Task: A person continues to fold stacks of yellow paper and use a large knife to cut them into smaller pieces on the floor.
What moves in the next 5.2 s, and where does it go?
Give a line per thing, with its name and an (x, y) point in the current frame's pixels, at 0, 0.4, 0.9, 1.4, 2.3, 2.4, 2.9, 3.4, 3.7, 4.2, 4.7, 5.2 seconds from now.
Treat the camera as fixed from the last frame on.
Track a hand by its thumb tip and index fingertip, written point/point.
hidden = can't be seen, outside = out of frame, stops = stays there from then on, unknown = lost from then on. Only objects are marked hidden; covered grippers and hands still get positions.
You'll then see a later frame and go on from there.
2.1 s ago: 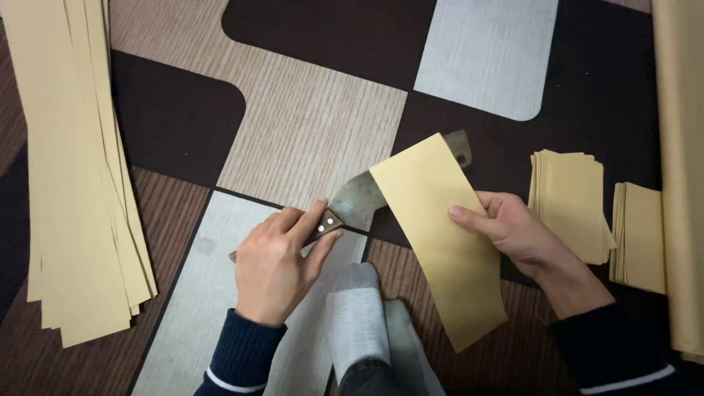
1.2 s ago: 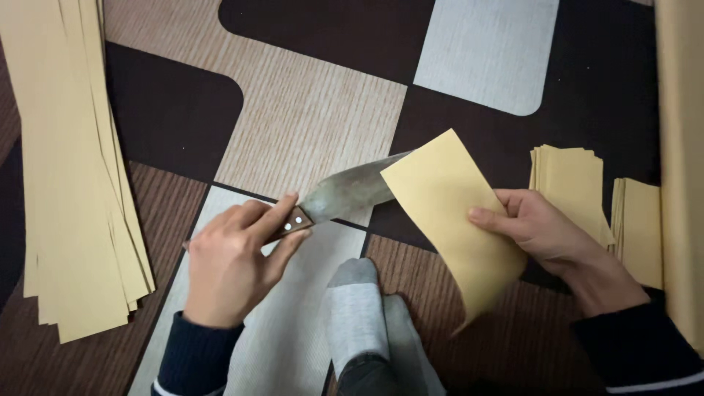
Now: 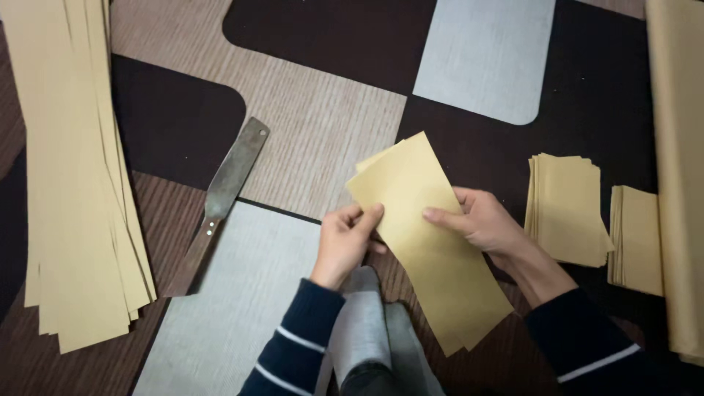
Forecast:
short yellow paper strip: (427, 240) (396, 221) (333, 195) (358, 229) (364, 228) (366, 229) (366, 230) (365, 230) (364, 230) (370, 222) (426, 266) (443, 222)
left hand: (381, 205)/(383, 212) (335, 190)/(340, 193) (248, 185)/(256, 192) (371, 256)/(383, 236) (362, 250)/(378, 232) (337, 242)/(358, 220) (318, 250)/(332, 211) (318, 229)/(328, 208) (320, 229)/(332, 197) (330, 209)/(315, 184) (401, 223)/(406, 231) (228, 244)/(187, 226)
right hand: (419, 215)/(423, 209) (440, 183)/(457, 163) (439, 251)/(440, 245) (402, 238)/(406, 236) (402, 235)/(407, 236) (402, 234)/(408, 236) (402, 234)/(406, 238) (402, 234)/(408, 236) (402, 234)/(408, 236) (412, 233)/(412, 233) (425, 269)/(422, 248) (446, 213)/(434, 221)

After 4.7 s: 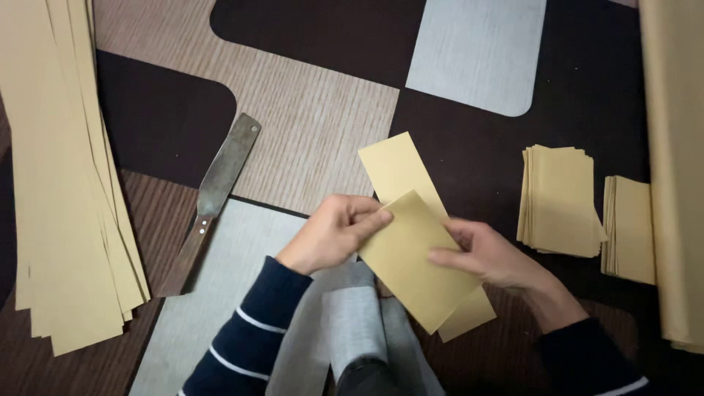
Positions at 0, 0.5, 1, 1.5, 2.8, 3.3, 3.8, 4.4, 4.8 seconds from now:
large knife with wooden handle: (210, 204) (211, 203) (287, 224) (300, 234) (337, 212) (334, 213) (231, 181) (175, 222) (175, 222)
short yellow paper strip: (420, 260) (437, 215) (458, 211) (456, 213) (442, 230) (449, 243) (506, 225) (564, 202) (563, 201)
left hand: (394, 217)/(400, 225) (221, 241)/(179, 224) (273, 266)/(257, 231) (278, 268)/(266, 240) (319, 241)/(302, 210) (314, 239)/(302, 210) (229, 211)/(217, 197) (235, 216)/(194, 195) (367, 165)/(351, 148)
right hand: (419, 262)/(416, 242) (440, 206)/(428, 215) (469, 205)/(451, 207) (469, 207)/(443, 207) (450, 228)/(442, 228) (457, 239)/(447, 239) (506, 225)/(514, 241) (568, 197)/(623, 198) (444, 278)/(468, 250)

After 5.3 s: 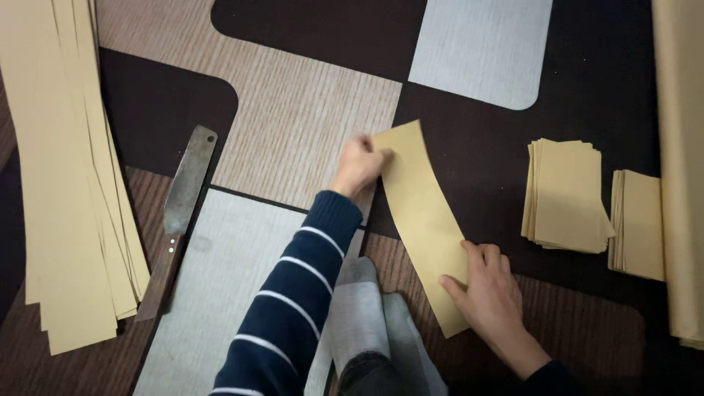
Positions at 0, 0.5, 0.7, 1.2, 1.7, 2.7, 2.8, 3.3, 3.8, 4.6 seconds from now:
short yellow paper strip: (424, 228) (351, 189) (345, 195) (381, 218) (390, 223) (389, 229) stops
left hand: (391, 151)/(380, 147) (275, 152)/(269, 150) (259, 174)/(252, 169) (381, 240)/(391, 215) (408, 254)/(419, 232) (345, 232)/(352, 202) (345, 232)/(351, 201) (346, 234)/(352, 202) (346, 233)/(353, 205) (339, 246)/(352, 199)
right hand: (442, 281)/(465, 244) (438, 257)/(437, 246) (429, 223)/(431, 220) (426, 217)/(424, 222) (421, 210)/(413, 217) (420, 222)/(413, 219) (420, 221)/(413, 219) stops

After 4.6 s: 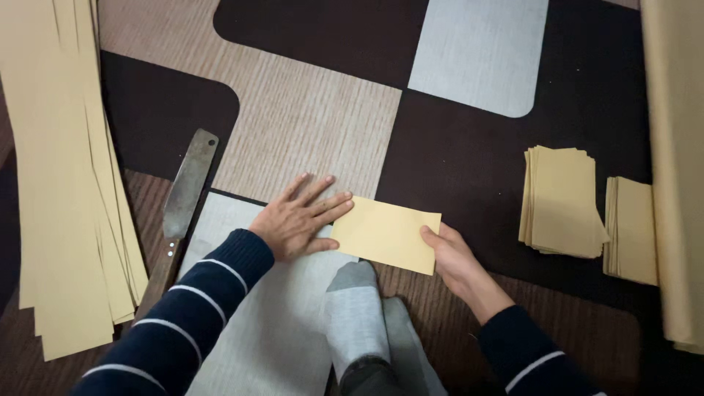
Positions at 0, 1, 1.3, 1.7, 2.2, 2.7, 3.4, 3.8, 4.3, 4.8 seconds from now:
large knife with wooden handle: (175, 225) (175, 225) (176, 227) (191, 221) (310, 246) (347, 234) (340, 228) (354, 232) (353, 231) (276, 195)
short yellow paper strip: (386, 234) (410, 262) (444, 238) (460, 236) (476, 228) (438, 245) (453, 246) (440, 255) (442, 258) (474, 280)
left hand: (340, 249)/(353, 203) (390, 221)/(397, 222) (194, 235)/(158, 217) (200, 250)/(177, 237) (294, 279)/(283, 252) (337, 261)/(322, 236) (328, 253)/(313, 223) (344, 257)/(328, 232) (344, 255)/(327, 226) (273, 225)/(261, 207)
right hand: (421, 224)/(418, 222) (413, 265)/(410, 260) (453, 228)/(433, 227) (473, 227)/(451, 221) (489, 222)/(464, 216) (450, 241)/(433, 234) (461, 242)/(447, 238) (447, 250)/(435, 246) (451, 254)/(440, 252) (478, 272)/(465, 270)

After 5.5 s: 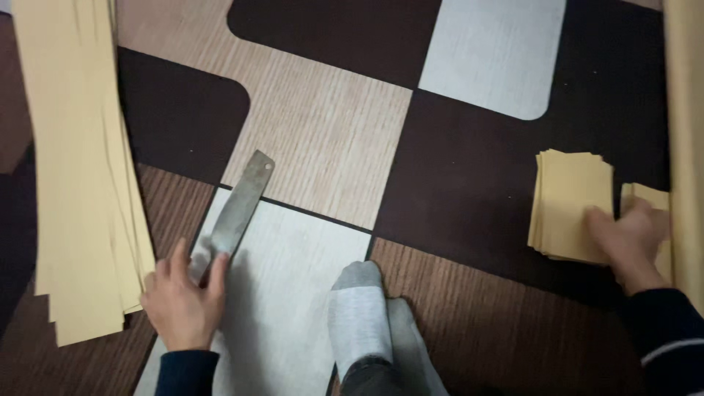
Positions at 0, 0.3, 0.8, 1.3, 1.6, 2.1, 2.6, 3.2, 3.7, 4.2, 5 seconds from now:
long yellow paper strip: (75, 143) (75, 143) (72, 143) (73, 139) (84, 139) (70, 144) (80, 127) (254, 178) (289, 193) (321, 202) (376, 216)
left hand: (223, 259)/(182, 243) (147, 272)/(109, 257) (119, 281)/(75, 274) (99, 287)/(101, 286) (118, 251)/(117, 266) (127, 283)/(100, 283) (116, 252)/(112, 262) (376, 219)/(381, 223) (323, 232)/(325, 225) (345, 231)/(352, 240) (339, 232)/(347, 231)
right hand: (593, 210)/(629, 207) (589, 206)/(628, 192) (535, 203)/(550, 185) (499, 210)/(509, 189) (456, 224)/(452, 203) (452, 235)/(445, 222) (435, 236)/(429, 221) (436, 237)/(433, 223) (472, 249)/(461, 237) (505, 266)/(499, 258) (558, 282)/(566, 288)

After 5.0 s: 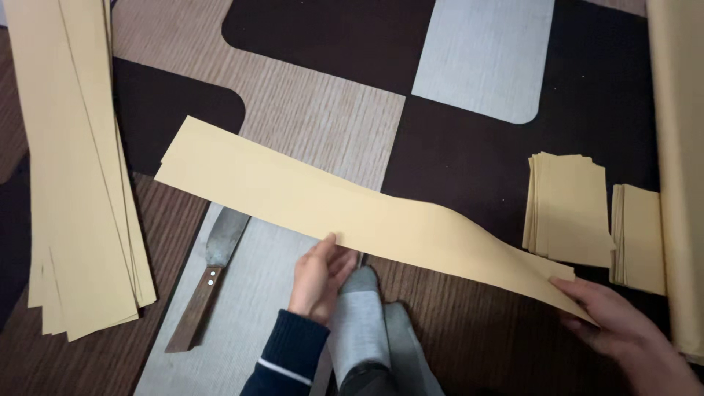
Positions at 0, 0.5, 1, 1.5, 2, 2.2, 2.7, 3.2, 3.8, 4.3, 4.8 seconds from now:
long yellow paper strip: (368, 220) (377, 235) (237, 209) (242, 224) (238, 222) (237, 221) (233, 219) (352, 216) stops
left hand: (332, 238)/(339, 236) (253, 183)/(246, 175) (140, 198)/(126, 195) (100, 213)/(90, 207) (104, 214)/(76, 199) (86, 214)/(82, 215) (98, 185)/(92, 177) (371, 244)/(388, 216) (375, 246)/(393, 226) stops
right hand: (550, 281)/(557, 287) (570, 286)/(559, 290) (454, 239)/(445, 238) (447, 231)/(438, 234) (450, 227)/(442, 232) (451, 226)/(442, 230) (446, 226)/(440, 229) (443, 227)/(442, 230) (437, 226)/(435, 234) stops

